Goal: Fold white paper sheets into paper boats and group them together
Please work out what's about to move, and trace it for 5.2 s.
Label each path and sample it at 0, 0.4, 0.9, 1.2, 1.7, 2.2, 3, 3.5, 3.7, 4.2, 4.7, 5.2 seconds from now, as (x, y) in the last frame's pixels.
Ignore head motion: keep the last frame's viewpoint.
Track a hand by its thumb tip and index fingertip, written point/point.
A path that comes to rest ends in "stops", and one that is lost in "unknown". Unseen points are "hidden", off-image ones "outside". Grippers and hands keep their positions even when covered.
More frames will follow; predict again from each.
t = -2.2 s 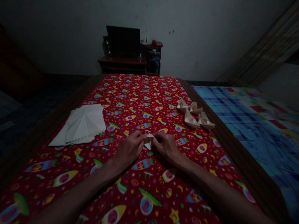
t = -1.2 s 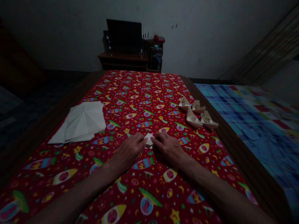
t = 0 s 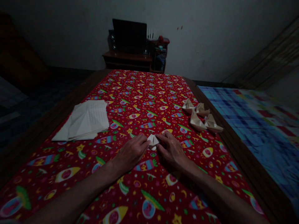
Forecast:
white folded paper boat: (153, 141) (151, 141) (151, 141) (151, 142) (152, 142) (151, 144) (151, 143) (150, 140) (149, 136) (153, 142) stops
left hand: (149, 147)/(150, 147) (150, 147)/(150, 147) (149, 144)/(149, 146) (148, 142)/(147, 145) (147, 141)/(146, 144) (146, 142)/(145, 145) (144, 139)/(143, 140) (149, 138)/(145, 141) (149, 139)/(147, 140) (149, 145)/(150, 144) (150, 148)/(150, 148) (150, 142)/(146, 146)
right hand: (158, 144)/(154, 139) (158, 145)/(154, 143) (157, 145)/(154, 143) (156, 144)/(155, 144) (158, 141)/(157, 144) (157, 142)/(158, 146) (158, 142)/(161, 146) (158, 141)/(160, 141) (157, 142)/(155, 134) (159, 141)/(155, 141) (158, 151)/(154, 151) (157, 144)/(158, 148)

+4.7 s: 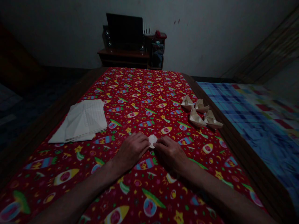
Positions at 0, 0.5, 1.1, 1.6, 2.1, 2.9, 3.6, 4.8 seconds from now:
white folded paper boat: (152, 141) (151, 140) (152, 139) (152, 139) (151, 140) (151, 147) (149, 142) (151, 137)
left hand: (150, 146)/(150, 147) (150, 140)/(146, 144) (150, 140)/(144, 142) (146, 139)/(146, 137) (150, 140)/(151, 134) (151, 141)/(153, 143) (143, 138)/(145, 140) (138, 137)/(140, 134)
right hand: (158, 149)/(155, 150) (157, 142)/(158, 146) (159, 144)/(158, 146) (159, 142)/(161, 144) (158, 144)/(159, 145) (157, 143)/(158, 146) (161, 141)/(161, 142) (164, 139)/(163, 144)

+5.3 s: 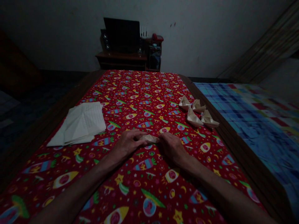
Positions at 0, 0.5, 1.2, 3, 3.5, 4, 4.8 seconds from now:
left hand: (147, 141)/(147, 135) (146, 144)/(145, 144) (149, 147)/(150, 149) (142, 137)/(140, 136) (138, 132)/(139, 129) (152, 157)/(155, 141) (145, 155)/(146, 142)
right hand: (161, 140)/(159, 143) (154, 146)/(156, 144) (153, 147)/(151, 148) (159, 142)/(159, 144) (158, 140)/(162, 144) (159, 138)/(159, 135) (155, 154)/(151, 146)

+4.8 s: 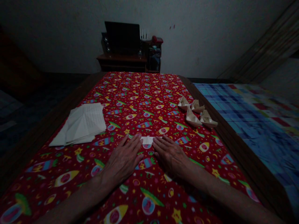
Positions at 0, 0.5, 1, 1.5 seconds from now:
left hand: (144, 155)/(146, 141) (140, 156)/(142, 141) (138, 142)/(142, 133) (139, 133)/(140, 131)
right hand: (154, 153)/(150, 145) (158, 150)/(154, 148) (150, 143)/(149, 138) (154, 142)/(153, 141)

